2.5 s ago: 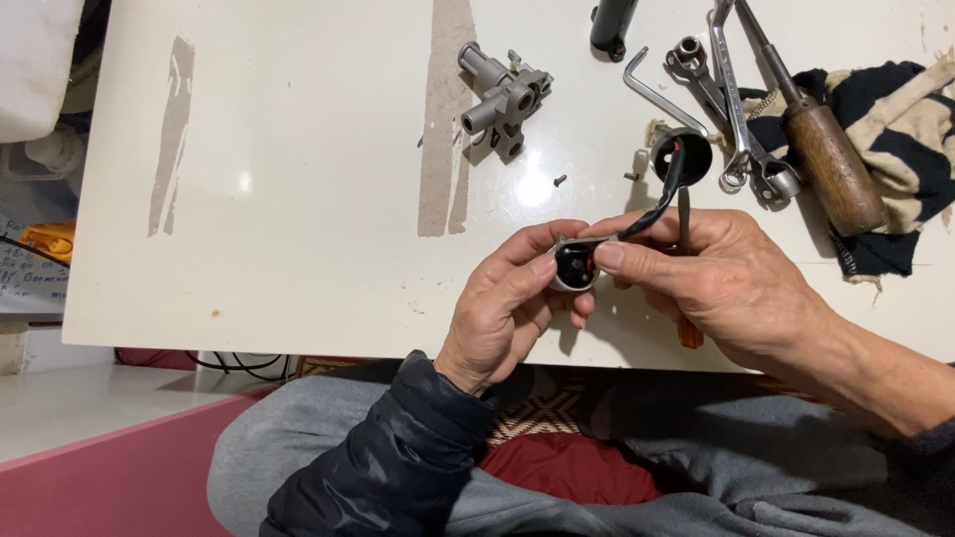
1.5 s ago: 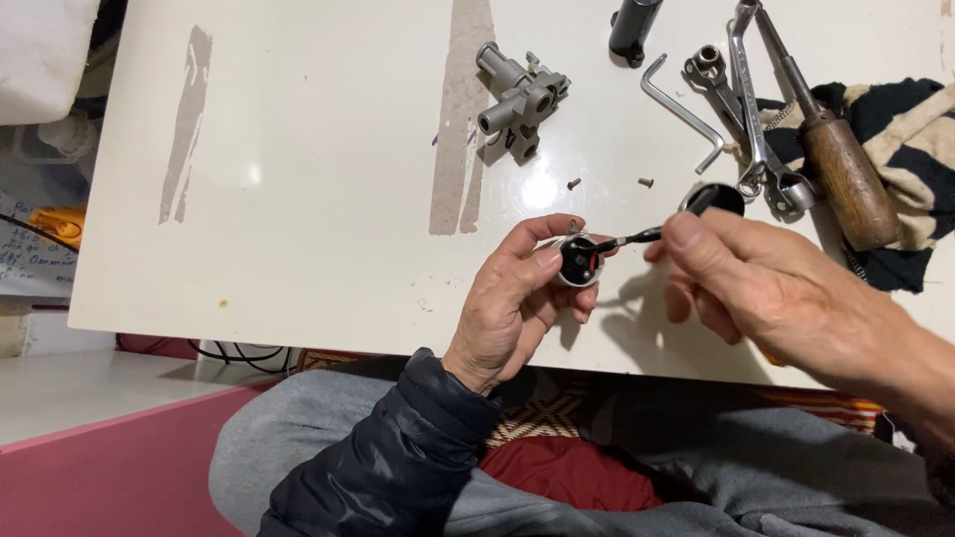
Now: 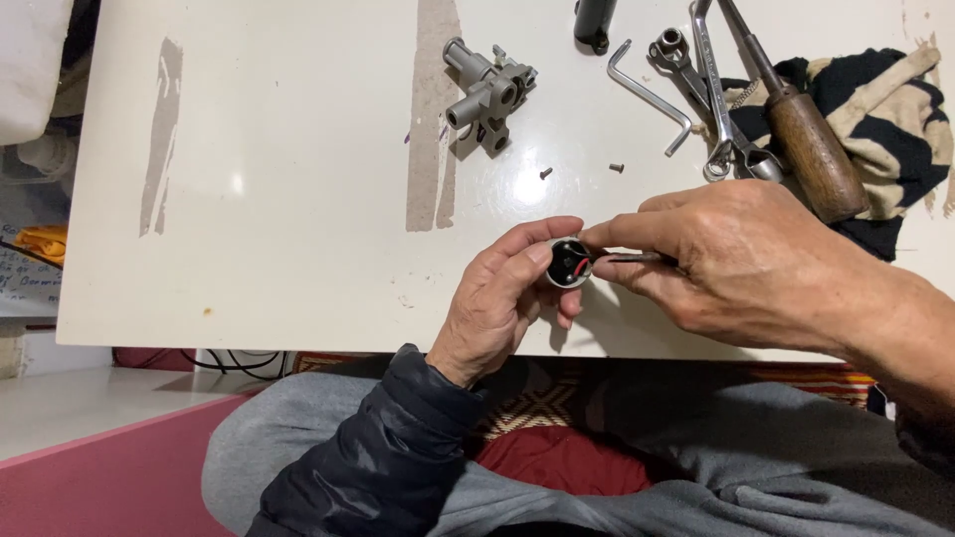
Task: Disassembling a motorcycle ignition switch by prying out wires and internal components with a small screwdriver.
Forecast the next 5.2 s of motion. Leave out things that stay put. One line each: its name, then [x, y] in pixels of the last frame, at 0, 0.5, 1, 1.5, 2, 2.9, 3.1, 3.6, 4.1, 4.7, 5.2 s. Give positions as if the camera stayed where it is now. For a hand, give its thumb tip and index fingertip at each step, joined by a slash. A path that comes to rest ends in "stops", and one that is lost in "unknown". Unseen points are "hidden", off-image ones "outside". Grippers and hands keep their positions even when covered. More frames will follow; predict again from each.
ignition switch with cable and black cap: [569, 263] [558, 261] [560, 265] [563, 267] [565, 267] [558, 265] [562, 267] [572, 277] [576, 283] [577, 285] [563, 271]
small orange-handled screwdriver: [642, 258] [625, 247] [609, 237] [580, 247] [581, 248] [583, 252] [826, 257] [843, 228] [858, 277] [838, 238] [590, 254]
left hand: [541, 249]/[577, 224] [530, 244]/[572, 225] [536, 252]/[570, 225] [541, 257]/[567, 230] [546, 263]/[565, 233] [560, 286]/[560, 244] [564, 287]/[566, 245] [570, 294]/[582, 260] [576, 299]/[589, 269] [556, 279]/[582, 250] [540, 261]/[577, 232]
right hand: [623, 268]/[600, 249] [649, 191]/[666, 236] [640, 254]/[622, 230] [636, 259]/[605, 241] [647, 262]/[597, 247] [639, 268]/[600, 254] [650, 252]/[605, 249] [660, 251]/[618, 263] [650, 269]/[623, 257] [663, 253]/[622, 256] [642, 259]/[623, 251]

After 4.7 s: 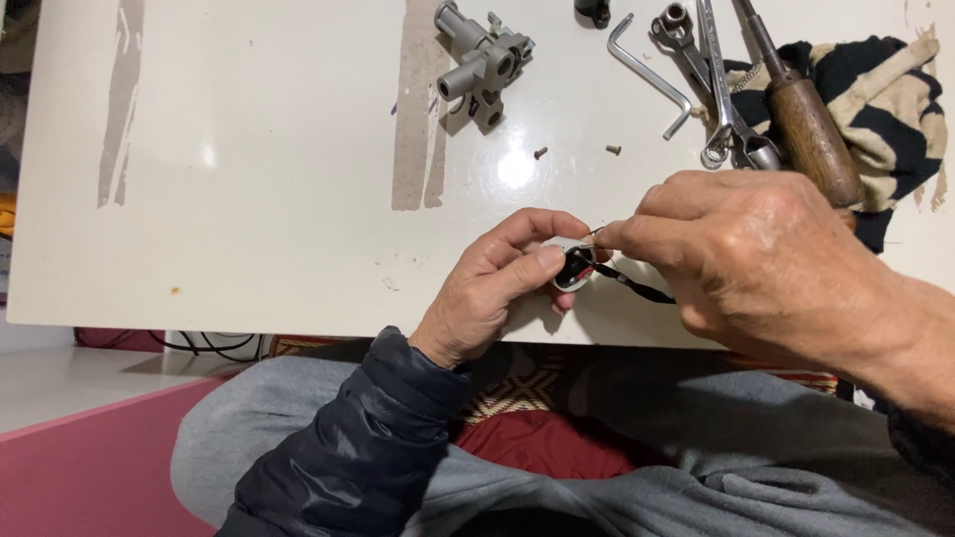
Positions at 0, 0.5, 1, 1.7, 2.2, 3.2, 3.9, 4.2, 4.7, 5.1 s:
ignition switch with cable and black cap: [573, 265] [559, 252] [549, 244] [548, 243] [544, 237] [546, 235] [544, 229] stops
small orange-handled screwdriver: [843, 221] [587, 234] [579, 241] [587, 273] [707, 376] [728, 381] [689, 367] [704, 361] [701, 360] [701, 347]
left hand: [552, 259]/[579, 230] [536, 240]/[574, 211] [527, 235]/[551, 200] [535, 238]/[554, 203] [538, 247]/[544, 206] [563, 265]/[549, 219] [560, 248]/[544, 208] [559, 255]/[556, 203] [566, 255]/[551, 208] [545, 242]/[558, 197]
right hand: [663, 234]/[620, 237] [641, 240]/[621, 232] [640, 251]/[599, 228] [606, 298]/[576, 254] [601, 290]/[570, 245] [606, 285]/[570, 246] [597, 264]/[565, 238] [598, 268]/[570, 234] [601, 265]/[568, 239] [605, 267]/[579, 239]

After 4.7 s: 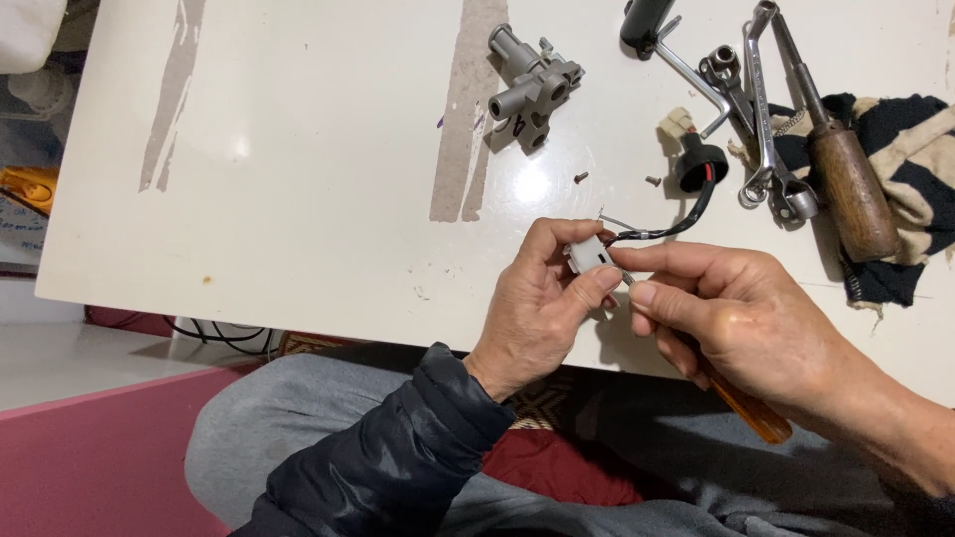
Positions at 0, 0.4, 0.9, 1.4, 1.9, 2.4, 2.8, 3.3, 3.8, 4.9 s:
small orange-handled screwdriver: [739, 400] [740, 387] [745, 403] [732, 409] [758, 417] [716, 398] [707, 397] [729, 387] [714, 382] [715, 373]
left hand: [610, 281]/[599, 233] [592, 267]/[608, 223] [608, 285]/[605, 237] [616, 288]/[606, 239] [619, 294]/[615, 247] [615, 283]/[608, 234] [616, 279]/[607, 231] [621, 282]/[625, 242] [617, 274]/[617, 234] [617, 267]/[616, 227]
right hand: [644, 294]/[609, 265] [648, 297]/[620, 266] [632, 300]/[613, 276] [643, 304]/[614, 273] [637, 306]/[620, 279] [635, 294]/[611, 268] [633, 290]/[613, 260] [637, 293]/[617, 275] [633, 281]/[612, 264] [631, 275]/[610, 252]

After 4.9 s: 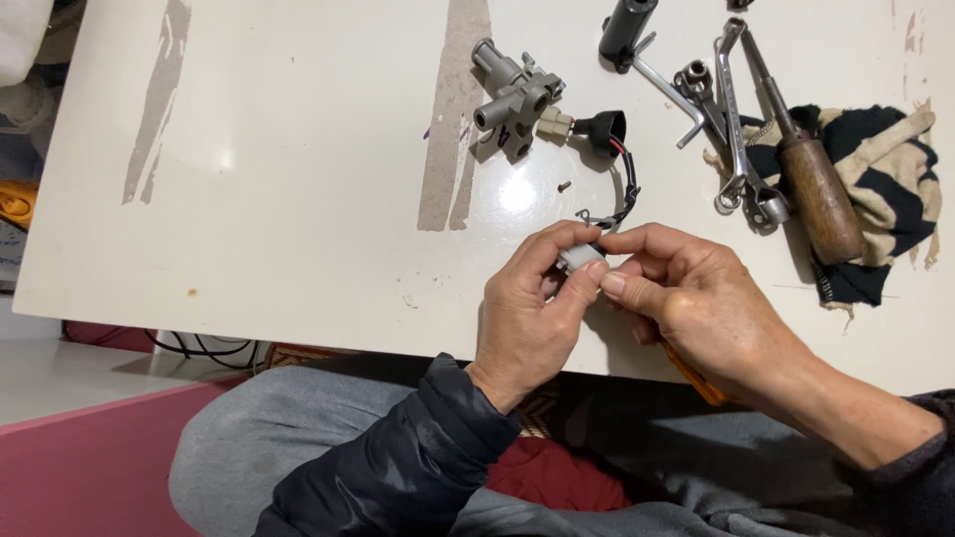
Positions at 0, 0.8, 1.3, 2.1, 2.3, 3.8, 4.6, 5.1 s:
ignition switch with cable and black cap: [583, 258] [569, 242] [575, 227] [580, 231] [578, 230] [589, 230] [584, 233] [581, 237]
small orange-handled screwdriver: [694, 376] [687, 354] [696, 352] [624, 261] stops
left hand: [597, 273]/[595, 235] [618, 233]/[596, 252] [610, 203]/[598, 226] [614, 225]/[602, 234] [606, 221]/[595, 230] [614, 212]/[595, 216] [589, 175]/[598, 228] [582, 174]/[594, 232]
right hand: [611, 281]/[591, 259] [611, 281]/[599, 273] [608, 264]/[613, 268] [644, 278]/[619, 266] [640, 285]/[623, 264] [642, 266]/[615, 265] [650, 267]/[614, 246] [640, 269]/[604, 245]

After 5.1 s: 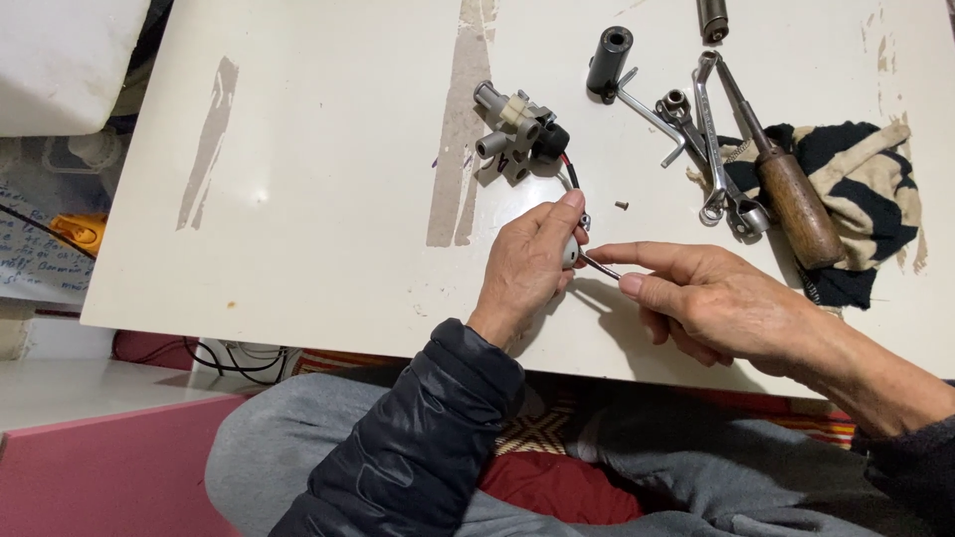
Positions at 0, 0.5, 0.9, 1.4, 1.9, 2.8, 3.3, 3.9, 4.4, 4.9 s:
ignition switch with cable and black cap: [571, 251] [560, 243] [564, 238] [559, 235] [555, 236] [561, 241] [557, 239] [564, 246] [573, 244] [567, 256]
left hand: [569, 194]/[584, 246] [603, 209]/[589, 251] [595, 204]/[588, 253] [584, 197]/[583, 241] [596, 230]/[584, 235] [593, 217]/[586, 254] [587, 208]/[583, 251] [593, 217]/[586, 258] [601, 215]/[594, 257] [571, 201]/[582, 244]
right hand: [627, 278]/[596, 259] [622, 279]/[596, 290] [615, 281]/[606, 298] [613, 283]/[589, 281] [623, 269]/[595, 269] [615, 282]/[593, 303] [636, 289]/[606, 279] [608, 289]/[594, 302] [666, 305]/[617, 275] [617, 287]/[591, 291]

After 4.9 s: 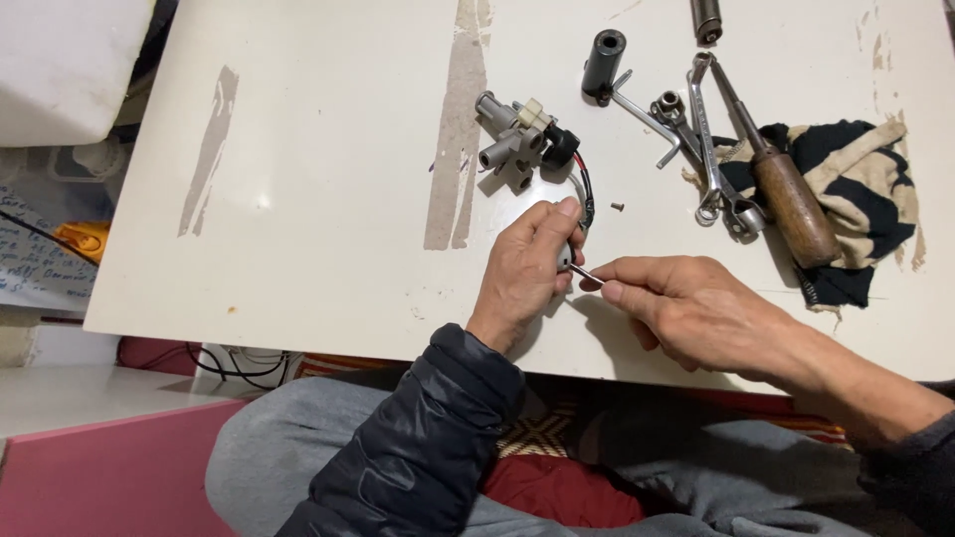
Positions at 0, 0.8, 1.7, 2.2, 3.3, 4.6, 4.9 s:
ignition switch with cable and black cap: [566, 255] [575, 261] [564, 252] [557, 257] [573, 246] [538, 233] [541, 233]
small orange-handled screwdriver: [591, 276] [597, 274] [600, 272] [597, 286] [606, 258] stops
left hand: [568, 201]/[580, 244] [578, 231]/[591, 260] [597, 251]/[581, 232] [586, 273]/[580, 240] [565, 236]/[579, 213] [514, 214]/[547, 201] [521, 210]/[552, 205]
right hand: [616, 286]/[591, 290] [616, 284]/[597, 306] [604, 271]/[599, 294] [609, 285]/[594, 311] [625, 284]/[593, 241] [624, 289]/[597, 256] [621, 289]/[595, 253]

